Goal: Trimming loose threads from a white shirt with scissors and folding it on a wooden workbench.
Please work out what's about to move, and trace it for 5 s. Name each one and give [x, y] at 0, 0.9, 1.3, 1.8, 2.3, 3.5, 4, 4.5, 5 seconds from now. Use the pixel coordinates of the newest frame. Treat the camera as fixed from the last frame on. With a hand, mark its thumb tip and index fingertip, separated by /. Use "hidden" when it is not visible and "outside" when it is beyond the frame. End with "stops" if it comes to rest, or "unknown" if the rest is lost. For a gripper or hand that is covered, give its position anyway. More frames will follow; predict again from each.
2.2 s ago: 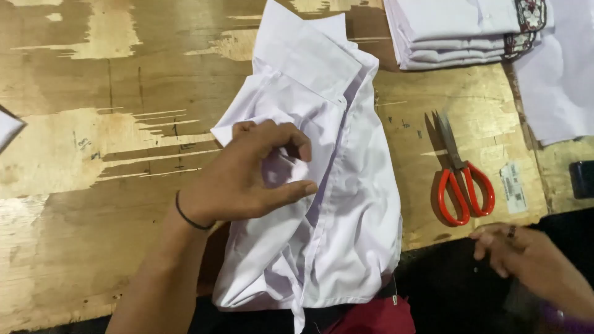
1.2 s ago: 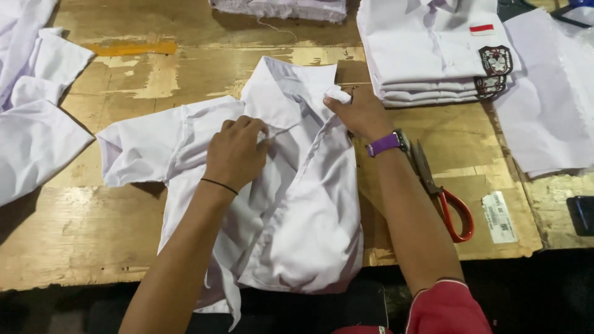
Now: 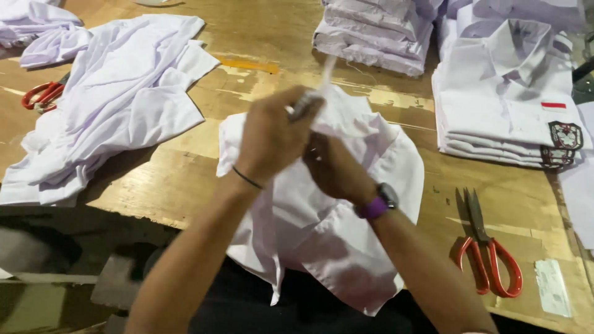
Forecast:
white short-sleeved shirt: [320, 209] [312, 203] [316, 203] [316, 212] [317, 207] [314, 194] [312, 206] [314, 212] [310, 205]
left hand: [319, 106]/[315, 103] [232, 110]/[241, 116] [232, 119]/[221, 117] [266, 136]/[270, 133] [286, 154]/[277, 120] [180, 138]/[177, 142] [160, 168]/[175, 147] [319, 161]/[308, 148] [314, 153]/[288, 134]
right hand: [305, 153]/[302, 154] [329, 139]/[321, 159] [363, 139]/[356, 154] [303, 168]/[299, 132] [310, 157]/[314, 129] [376, 181]/[395, 157] [433, 177]/[437, 155] [335, 176]/[332, 170] [338, 178]/[344, 166]

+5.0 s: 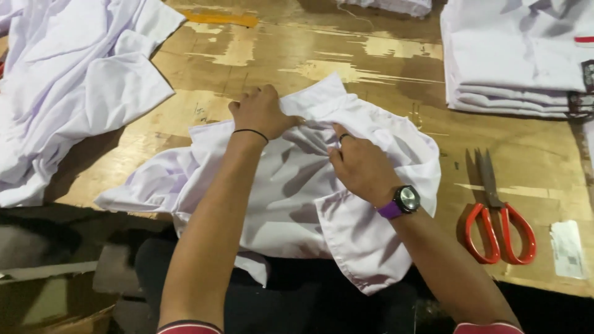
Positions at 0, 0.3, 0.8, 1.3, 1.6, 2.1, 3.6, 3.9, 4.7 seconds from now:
white short-sleeved shirt: [302, 181] [313, 187] [373, 196] [316, 171] [304, 183] [299, 183] [318, 179] [328, 138] [302, 160]
left hand: [302, 121]/[271, 100] [327, 107]/[330, 95] [442, 282]/[458, 280] [239, 82]/[239, 99] [207, 92]/[189, 124] [194, 83]/[158, 112] [319, 76]/[292, 69] outside [303, 102]/[308, 68]
right hand: [331, 149]/[338, 134] [329, 121]/[325, 115] [396, 143]/[395, 125] [457, 183]/[467, 162] [583, 117]/[474, 86] [489, 60]/[506, 69] [391, 93]/[394, 84] outside [352, 97]/[359, 82]

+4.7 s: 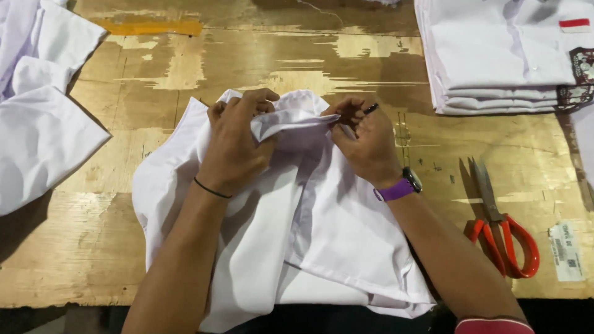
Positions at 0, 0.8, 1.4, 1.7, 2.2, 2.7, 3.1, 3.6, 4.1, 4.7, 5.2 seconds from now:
left hand: [274, 137]/[275, 98] [288, 135]/[289, 127] [288, 132]/[292, 130] [273, 121]/[278, 115] [268, 113]/[268, 112] [256, 119]/[266, 107] [257, 139]/[268, 101] [259, 136]/[274, 109] [254, 109]/[260, 112] [234, 103]/[252, 116] [231, 104]/[249, 113]
right hand: [331, 124]/[338, 106] [329, 133]/[330, 123] [340, 105]/[339, 109] [398, 91]/[402, 86] [317, 147]/[328, 112] [334, 124]/[330, 115] [329, 129]/[330, 126] [341, 118]/[335, 120] [330, 128]/[327, 125] [336, 122]/[342, 144] [335, 128]/[334, 125]

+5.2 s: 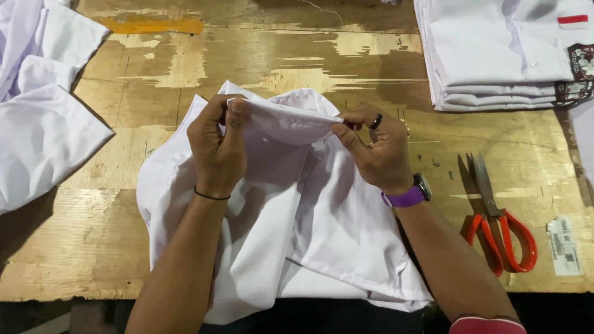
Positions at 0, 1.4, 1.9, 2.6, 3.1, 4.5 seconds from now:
white short-sleeved shirt: [283, 204] [283, 205] [283, 205] [283, 203] [285, 206] [283, 284]
left hand: [234, 100]/[251, 109] [300, 144]/[298, 144] [250, 115]/[264, 122] [262, 117]/[263, 110] [283, 134]/[291, 125] [138, 244]/[142, 242]
right hand: [335, 123]/[335, 121] [309, 145]/[311, 143] [326, 136]/[331, 137] [339, 126]/[340, 137] [316, 148]/[316, 119] [479, 93]/[523, 56]

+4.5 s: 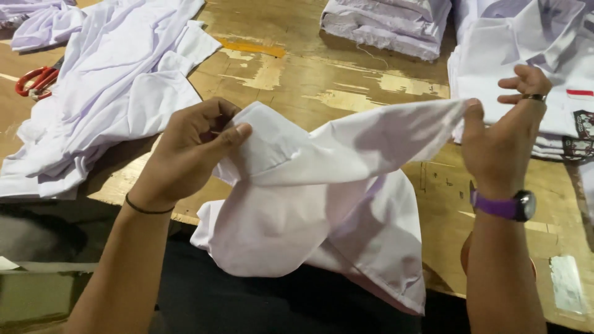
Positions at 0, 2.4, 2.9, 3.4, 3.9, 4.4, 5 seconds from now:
white short-sleeved shirt: [316, 199] [425, 329] [307, 188] [318, 191] stops
right hand: [474, 103]/[500, 77] [476, 253]/[464, 249] [378, 88]/[396, 103] [371, 108]/[394, 105] [323, 134]/[326, 116] [341, 118]/[345, 115] [335, 120]/[340, 115]

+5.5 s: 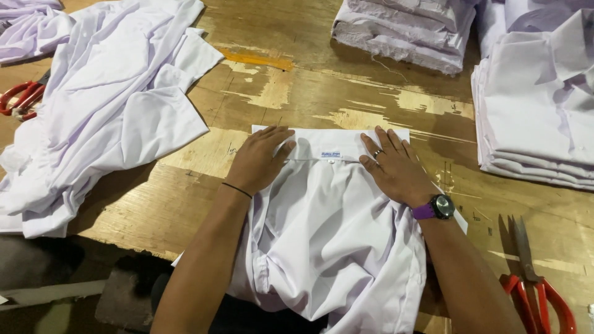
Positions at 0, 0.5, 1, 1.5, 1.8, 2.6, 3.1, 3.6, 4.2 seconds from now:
left hand: [291, 144]/[294, 133] [288, 142]/[272, 150] [285, 140]/[270, 147] [283, 137]/[269, 145] [282, 136]/[268, 145] stops

